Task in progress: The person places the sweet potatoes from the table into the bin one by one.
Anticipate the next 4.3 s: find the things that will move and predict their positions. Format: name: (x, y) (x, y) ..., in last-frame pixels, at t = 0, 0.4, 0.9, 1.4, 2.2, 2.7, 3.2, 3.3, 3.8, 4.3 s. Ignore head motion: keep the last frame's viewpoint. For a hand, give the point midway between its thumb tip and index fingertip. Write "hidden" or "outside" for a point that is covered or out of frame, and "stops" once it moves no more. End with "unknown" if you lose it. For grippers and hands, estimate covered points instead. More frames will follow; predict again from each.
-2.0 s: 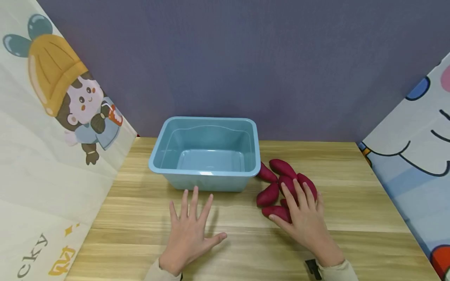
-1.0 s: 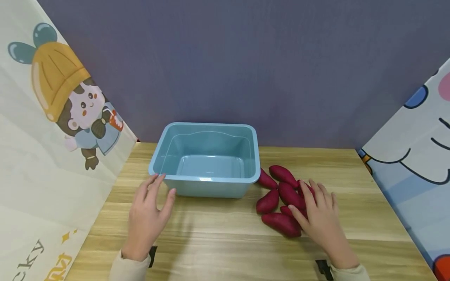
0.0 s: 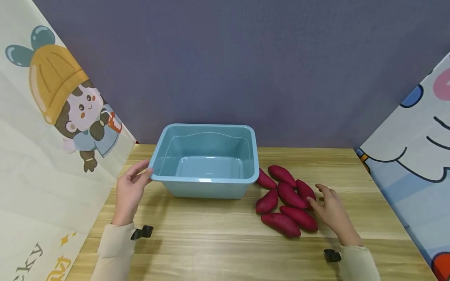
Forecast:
purple sweet potato: (305, 191) (305, 191) (307, 191) (310, 187) (287, 147) (236, 125) (199, 140) (198, 144) (204, 163) (212, 172)
right hand: (315, 193) (314, 194) (317, 195) (320, 188) (297, 145) (243, 123) (204, 139) (202, 143) (205, 159) (203, 152)

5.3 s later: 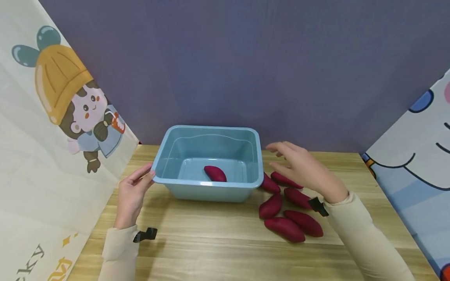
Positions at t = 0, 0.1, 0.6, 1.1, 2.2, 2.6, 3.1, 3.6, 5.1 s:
purple sweet potato: (298, 198) (298, 198) (298, 198) (301, 199) (302, 199) (302, 200) (305, 191) (295, 168) (200, 148)
right hand: (270, 158) (278, 162) (305, 186) (311, 198) (310, 201) (311, 200) (314, 192) (307, 167) (204, 146)

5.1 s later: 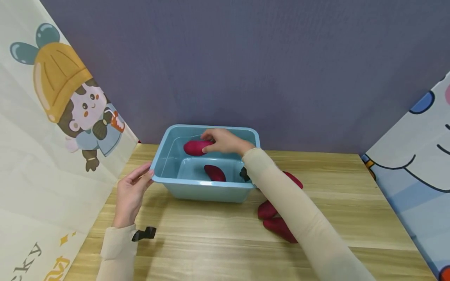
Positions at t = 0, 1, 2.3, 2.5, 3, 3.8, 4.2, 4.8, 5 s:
purple sweet potato: (199, 148) (204, 180) hidden hidden hidden hidden hidden hidden hidden
purple sweet potato: (292, 180) (292, 180) (292, 180) (292, 180) (286, 180) (287, 180) (287, 179) (289, 167) (290, 161)
right hand: (203, 145) (204, 158) (289, 169) (296, 171) (298, 178) (298, 181) (299, 180) (302, 168) (303, 162)

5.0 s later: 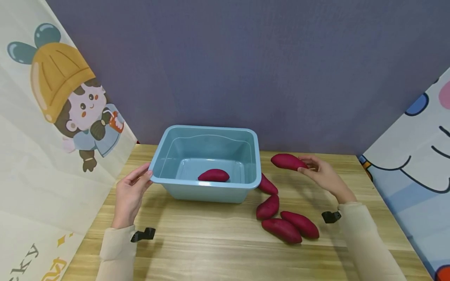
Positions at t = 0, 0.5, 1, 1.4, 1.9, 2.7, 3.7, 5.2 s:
purple sweet potato: (289, 162) (277, 139) (242, 120) (207, 124) (197, 158) (205, 172) (197, 178) (197, 178)
right hand: (302, 163) (290, 138) (253, 120) (218, 124) (204, 152) (209, 163) (247, 157) (312, 229)

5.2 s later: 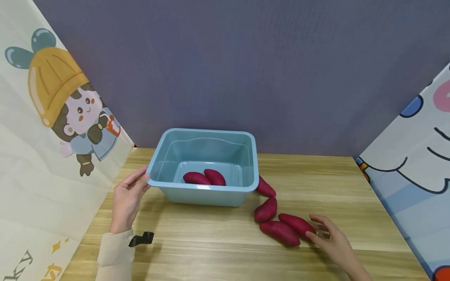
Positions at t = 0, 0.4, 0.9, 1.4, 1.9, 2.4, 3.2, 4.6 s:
purple sweet potato: (297, 226) (299, 224) (299, 224) (299, 213) (297, 180) (271, 143) (203, 131) (203, 168)
right hand: (311, 225) (310, 228) (311, 226) (312, 216) (310, 183) (285, 144) (210, 131) (206, 154)

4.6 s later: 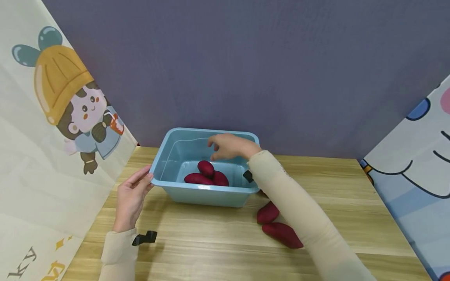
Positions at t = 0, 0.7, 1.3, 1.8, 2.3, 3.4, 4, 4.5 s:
purple sweet potato: (268, 189) (268, 189) (268, 189) (268, 189) (267, 188) (268, 187) (271, 181) (281, 164)
right hand: (210, 154) (251, 157) (280, 179) (278, 187) (274, 188) (272, 189) (279, 184) (292, 169)

